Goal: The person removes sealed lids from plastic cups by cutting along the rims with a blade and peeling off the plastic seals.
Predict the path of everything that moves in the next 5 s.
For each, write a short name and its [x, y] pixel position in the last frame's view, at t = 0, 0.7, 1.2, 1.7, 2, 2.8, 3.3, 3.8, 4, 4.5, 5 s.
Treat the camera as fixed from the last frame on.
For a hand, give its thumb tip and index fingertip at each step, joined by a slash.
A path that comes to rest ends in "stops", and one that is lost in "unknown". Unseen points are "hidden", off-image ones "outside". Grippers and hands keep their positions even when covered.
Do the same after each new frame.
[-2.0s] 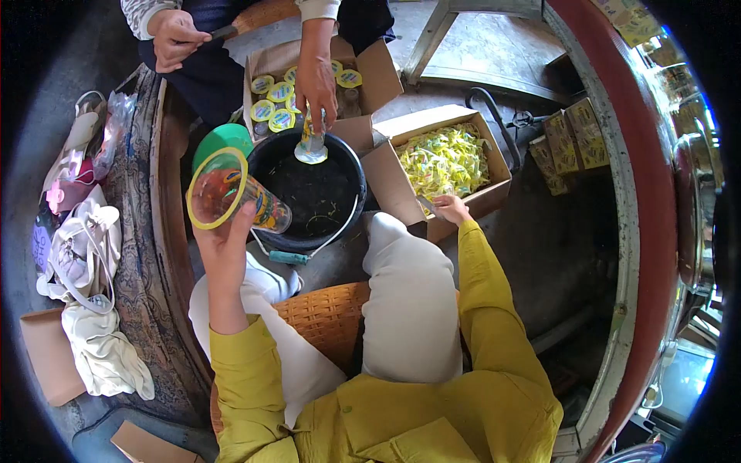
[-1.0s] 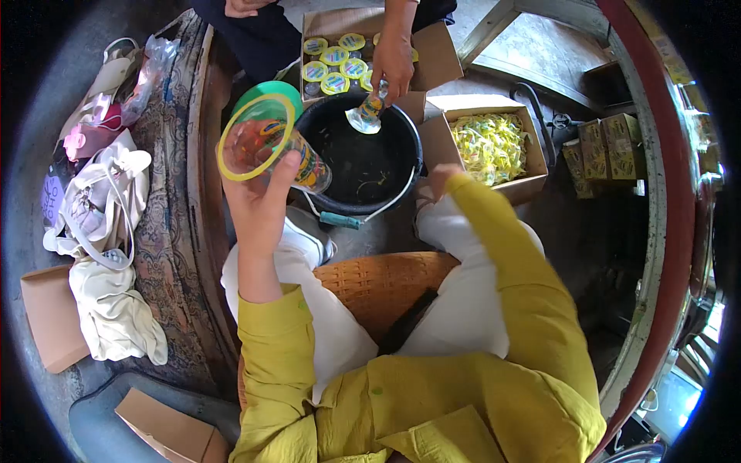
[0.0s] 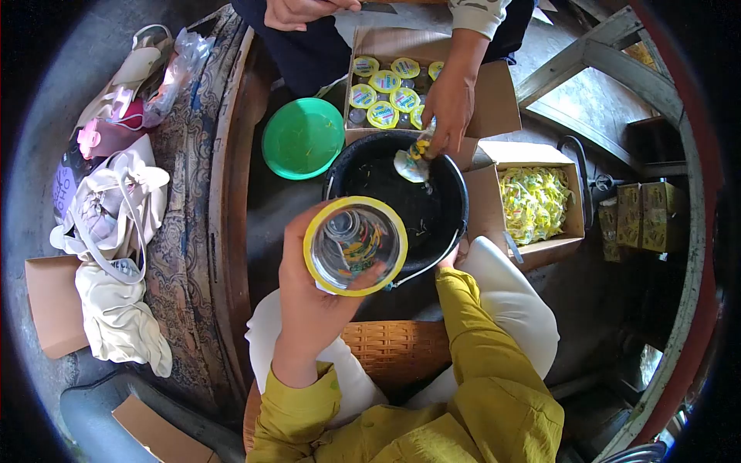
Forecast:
clear plastic cup with yellow rim: [354, 244] [360, 245] [420, 253] [451, 221] [431, 230] [433, 247] hidden hidden hidden hidden hidden
left hand: [385, 264]/[335, 208] [389, 271]/[348, 215] [440, 285]/[419, 221] [423, 215]/[436, 201] [372, 234]/[380, 221] [251, 238]/[249, 216] unknown
right hand: [431, 238]/[432, 236] [473, 236]/[475, 234] [562, 212]/[570, 194] [500, 239]/[481, 215] [443, 248]/[448, 217] [433, 258]/[441, 233] unknown

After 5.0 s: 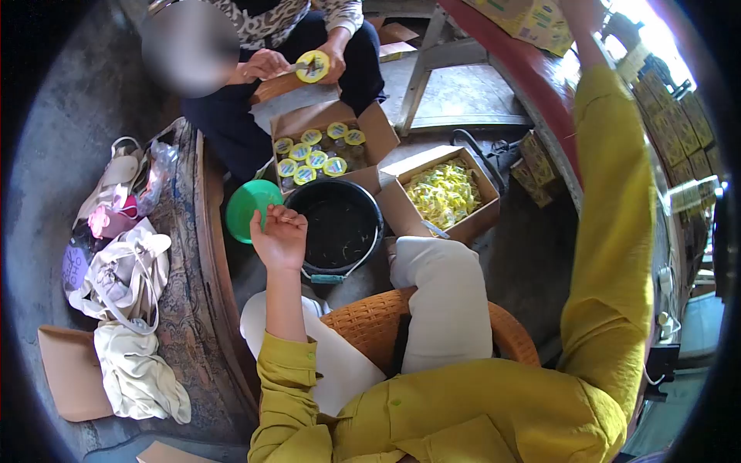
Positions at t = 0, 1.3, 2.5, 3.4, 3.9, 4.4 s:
small knife: [437, 229] [437, 229] [437, 229] [465, 171] [323, 149] [326, 186]
plastic cup with yellow lemon seal: [335, 168] [324, 148] [324, 195] [303, 202] [288, 202] [302, 190]
left hand: [257, 209]/[269, 209] [247, 210]/[256, 206] [336, 196]/[323, 185] [329, 209]/[295, 183] [314, 209]/[286, 186] [328, 203]/[301, 177]
right hand: outside [325, 162]/[337, 141] [446, 230]/[452, 239] [469, 177]/[468, 181] [339, 169]/[335, 154] [350, 197]/[339, 180]

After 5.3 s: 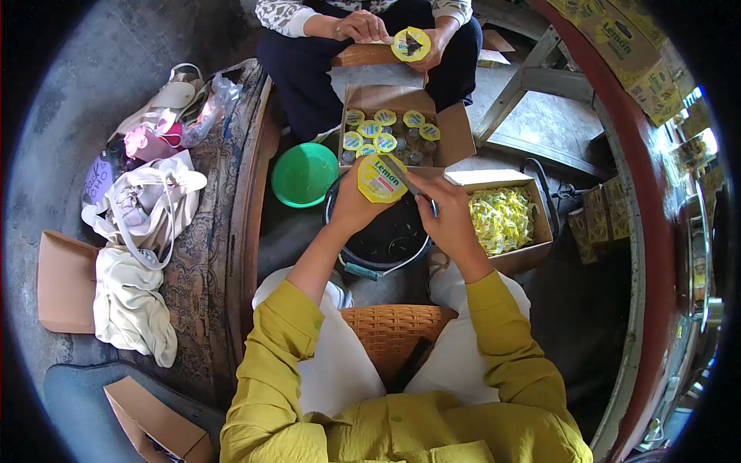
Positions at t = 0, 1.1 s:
right hand: [422, 200]/[410, 176] [420, 210]/[402, 189]

